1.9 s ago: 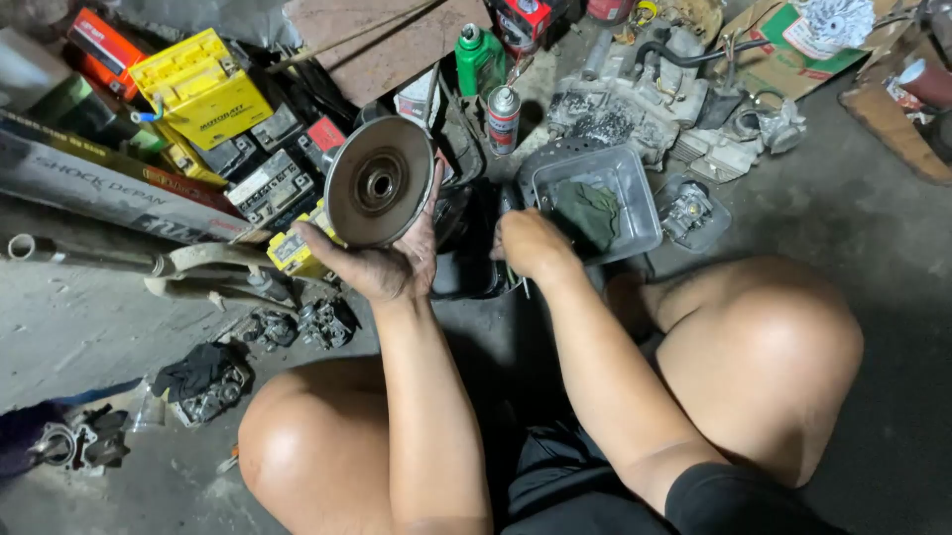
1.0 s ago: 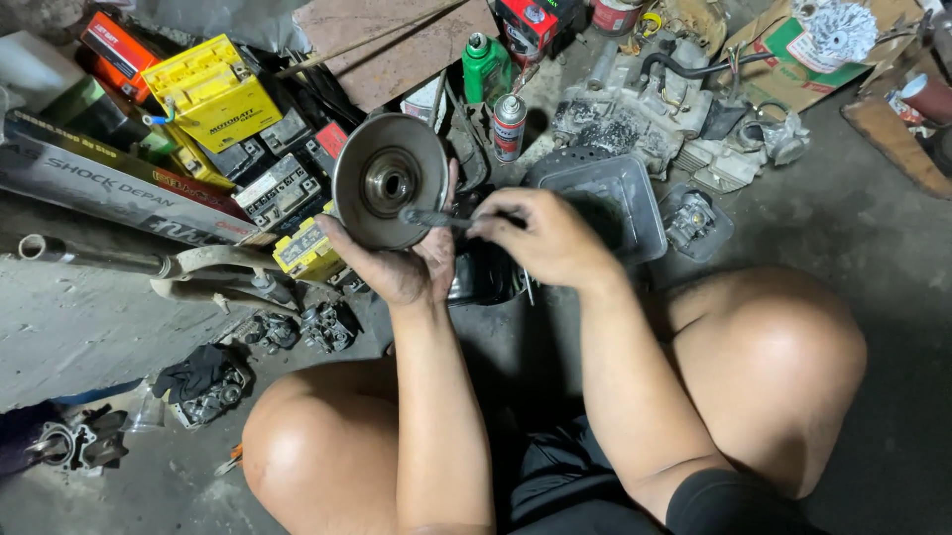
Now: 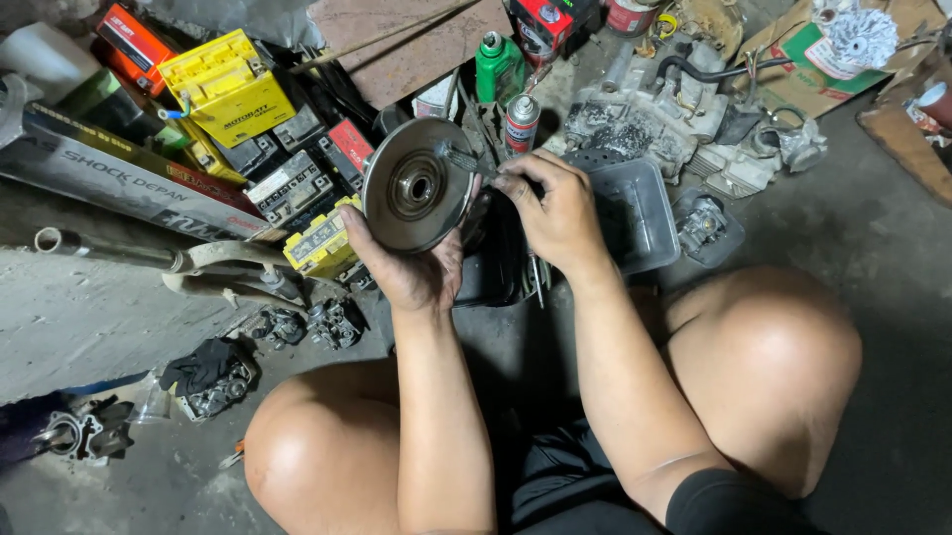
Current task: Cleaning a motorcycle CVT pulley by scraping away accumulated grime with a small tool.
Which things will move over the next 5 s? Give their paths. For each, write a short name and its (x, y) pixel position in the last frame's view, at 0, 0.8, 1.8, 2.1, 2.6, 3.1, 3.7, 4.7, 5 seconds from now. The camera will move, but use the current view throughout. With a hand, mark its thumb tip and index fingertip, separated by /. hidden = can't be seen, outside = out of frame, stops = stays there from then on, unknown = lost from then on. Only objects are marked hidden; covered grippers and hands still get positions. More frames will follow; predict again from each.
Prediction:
round metal CVT pulley: (419, 186) (441, 188) (424, 191) (400, 197) (391, 197) (383, 197) (387, 189) (407, 183) (415, 185)
small dark cleaning brush: (483, 171) (484, 237) (468, 248) (469, 214) (440, 245) (476, 201) (508, 260) (527, 223) (497, 175)
left hand: (339, 213)/(383, 158) (412, 237)/(418, 160) (372, 228)/(414, 177) (330, 233)/(365, 170) (312, 226)/(361, 170) (315, 227)/(353, 184) (304, 214)/(367, 153) (320, 208)/(390, 144) (330, 200)/(394, 150)
right hand: (496, 175)/(496, 176) (491, 237)/(499, 246) (476, 247)/(481, 253) (489, 217)/(490, 216) (454, 241)/(460, 245) (495, 203)/(494, 211) (521, 263)/(524, 265) (541, 221)/(546, 233) (516, 186)/(523, 176)

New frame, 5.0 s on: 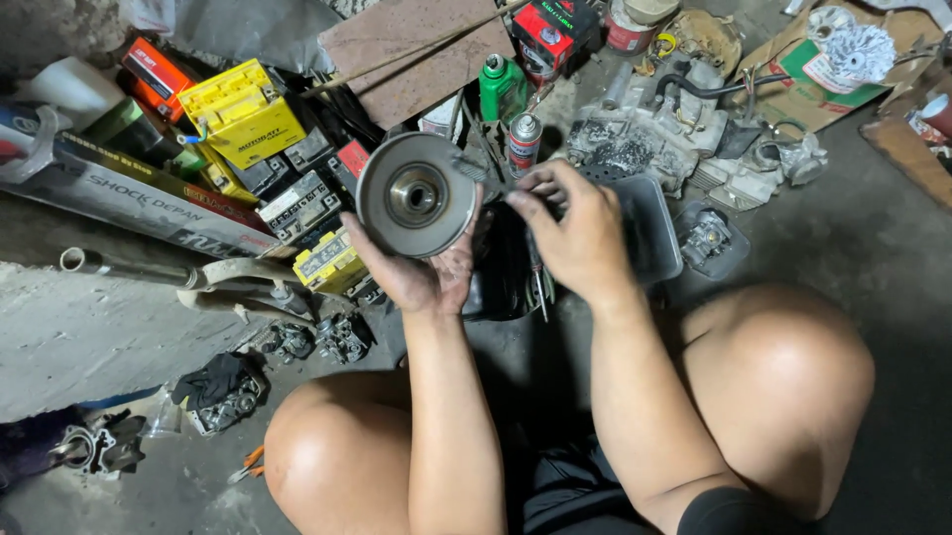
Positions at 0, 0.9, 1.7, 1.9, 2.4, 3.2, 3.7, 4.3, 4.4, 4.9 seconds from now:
round metal CVT pulley: (416, 196) (411, 207) (436, 212) (434, 210) (424, 206) (414, 211) (429, 210) (416, 202) (417, 202) (404, 201)
small dark cleaning brush: (495, 186) (466, 210) (455, 263) (482, 257) (503, 231) (481, 232) (474, 249) (484, 237) (481, 245) (515, 254)
left hand: (335, 211)/(397, 164) (342, 236)/(378, 187) (365, 225)/(408, 186) (365, 223)/(405, 185) (357, 224)/(399, 178) (343, 237)/(382, 189) (367, 240)/(414, 195) (346, 233)/(388, 188) (355, 236)/(389, 190) (351, 244)/(377, 188)
right hand: (514, 197)/(520, 187) (482, 228)/(497, 234) (478, 263)/(486, 255) (505, 258)/(513, 247) (531, 237)/(535, 226) (498, 239)/(504, 230) (494, 250)/(500, 244) (508, 241)/(512, 233) (504, 250)/(508, 242) (534, 257)/(541, 254)

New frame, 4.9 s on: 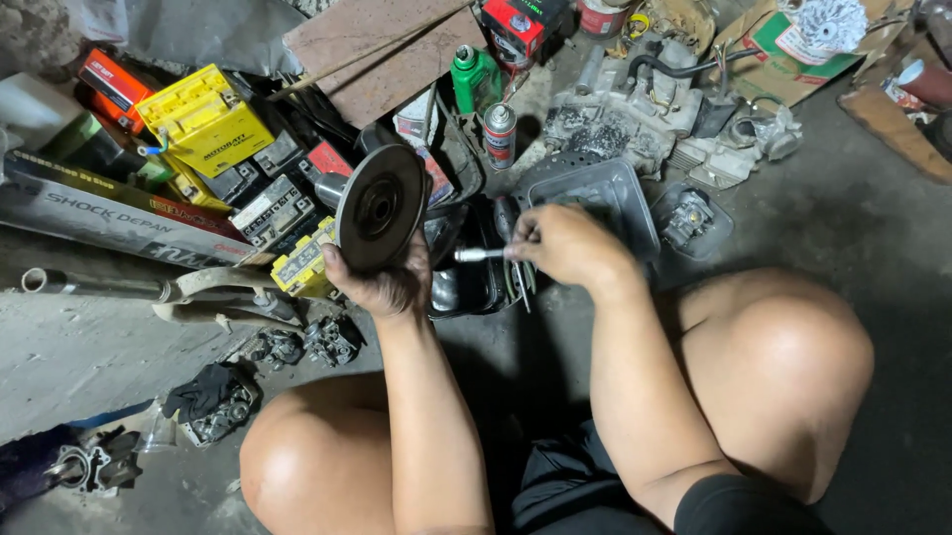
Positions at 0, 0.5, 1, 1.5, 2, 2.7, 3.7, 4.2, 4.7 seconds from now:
small dark cleaning brush: (495, 253) (490, 273) (483, 206) (437, 257) (442, 251) (457, 239) (450, 237) (454, 244) (458, 238)
right hand: (514, 255)/(522, 252) (502, 272)/(504, 266) (509, 216)/(508, 208) (451, 259)/(459, 251) (455, 255)/(467, 250) (481, 239)/(483, 234) stops

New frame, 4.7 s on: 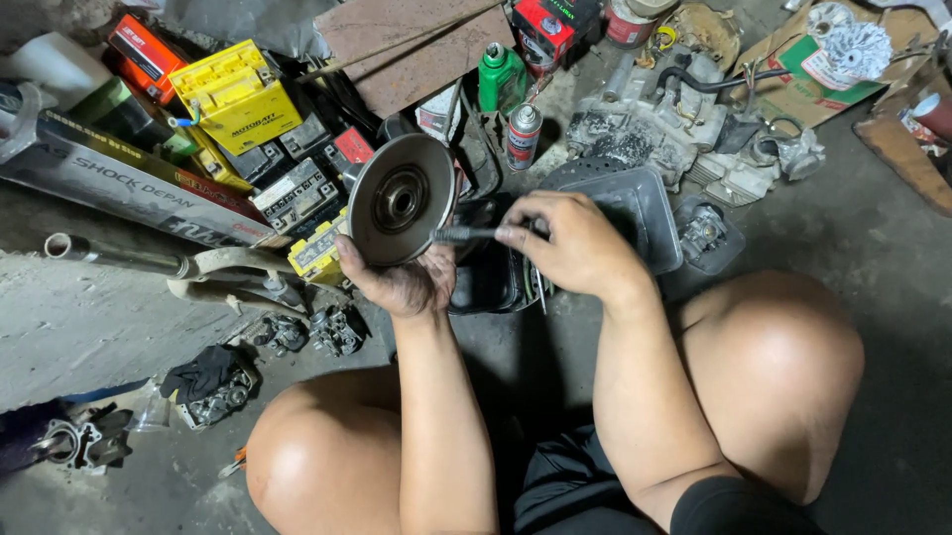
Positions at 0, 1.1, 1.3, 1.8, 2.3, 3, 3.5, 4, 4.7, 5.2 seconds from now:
small dark cleaning brush: (483, 232) (467, 269) (502, 253) (505, 244) (504, 246) (491, 240) (503, 232) (456, 262) (496, 209) (523, 178)
left hand: (341, 244)/(366, 184) (333, 248)/(354, 186) (332, 248)/(346, 186) (330, 249)/(348, 187) (331, 250)/(346, 186) (337, 249)/(357, 188) (336, 245)/(353, 181) (345, 245)/(372, 187) (341, 247)/(360, 181) (333, 245)/(350, 185)
right hand: (509, 235)/(508, 234) (494, 268)/(499, 264) (527, 256)/(534, 253) (529, 247)/(530, 244) (530, 248)/(530, 247) (515, 243)/(516, 241) (517, 253)/(522, 248) (474, 266)/(457, 255) (495, 236)/(504, 224) (515, 203)/(519, 187)

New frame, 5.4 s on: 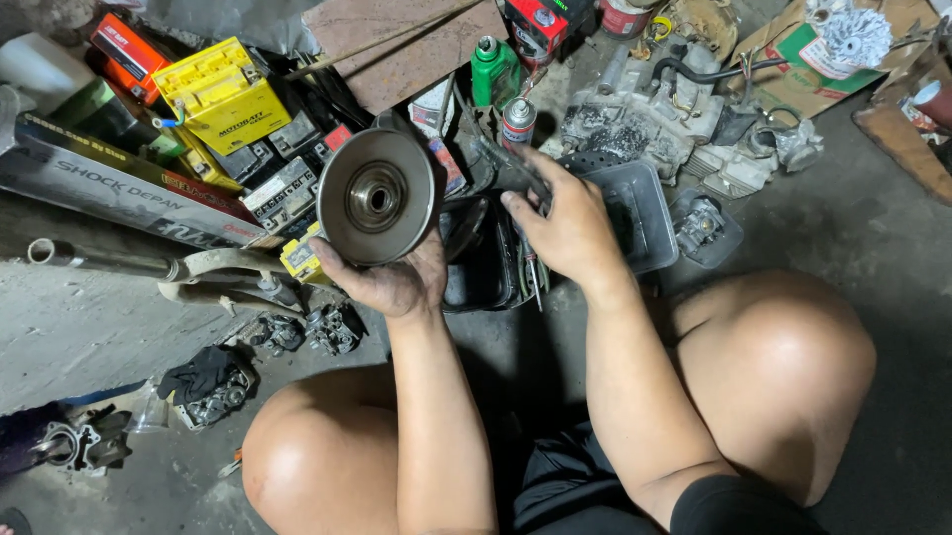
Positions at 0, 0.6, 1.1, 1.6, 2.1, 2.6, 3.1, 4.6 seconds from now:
round metal CVT pulley: (376, 198) (379, 197) (385, 197) (377, 193) (386, 191) (396, 196) (394, 193) (419, 190)
small dark cleaning brush: (516, 168) (504, 266) (497, 231) (487, 187) (442, 232) (461, 186) (451, 231) (484, 184)
left hand: (321, 243)/(339, 180) (322, 244)/(332, 182) (321, 242)/(335, 179) (316, 235)/(346, 172) (330, 236)/(352, 173) (335, 238)/(357, 177) (337, 234)/(359, 177) (353, 221)/(377, 164)
right hand: (507, 201)/(511, 152) (514, 267)/(512, 263) (509, 260)/(512, 255) (489, 236)/(484, 237) (466, 228)/(460, 238) (486, 193)/(484, 191) (475, 231)/(469, 240) (504, 189)/(505, 187)

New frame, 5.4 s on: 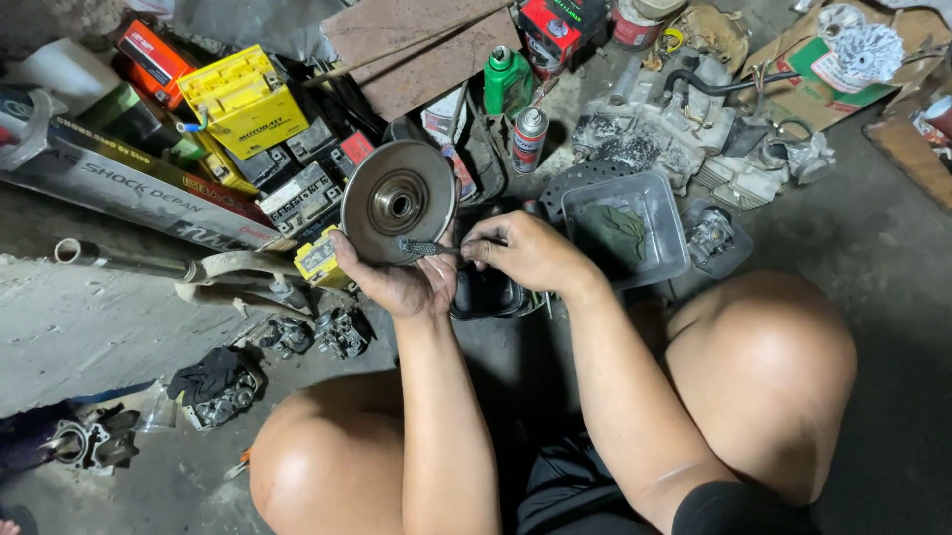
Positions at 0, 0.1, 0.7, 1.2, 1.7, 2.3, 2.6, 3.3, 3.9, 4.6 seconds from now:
round metal CVT pulley: (399, 204) (399, 203) (432, 193) (434, 182) (441, 182) (430, 187) (424, 197) (412, 196) stops
small dark cleaning brush: (448, 250) (449, 242) (494, 188) (489, 200) (494, 222) (519, 268) (522, 251) (529, 210) (486, 203) (479, 222)
left hand: (338, 237)/(358, 188) (341, 237)/(357, 188) (366, 220)/(392, 168) (372, 215)/(395, 160) (379, 212)/(393, 164) (371, 219)/(385, 170) (365, 226)/(380, 176) (350, 226)/(371, 179) stops
right hand: (465, 250)/(471, 265) (471, 242)/(471, 252) (509, 196)/(505, 193) (510, 208)/(502, 220) (517, 225)/(513, 231) (537, 268)/(536, 269) (524, 281)/(525, 277) (549, 210)/(560, 221) (503, 213)/(503, 205) (504, 227)/(506, 224)

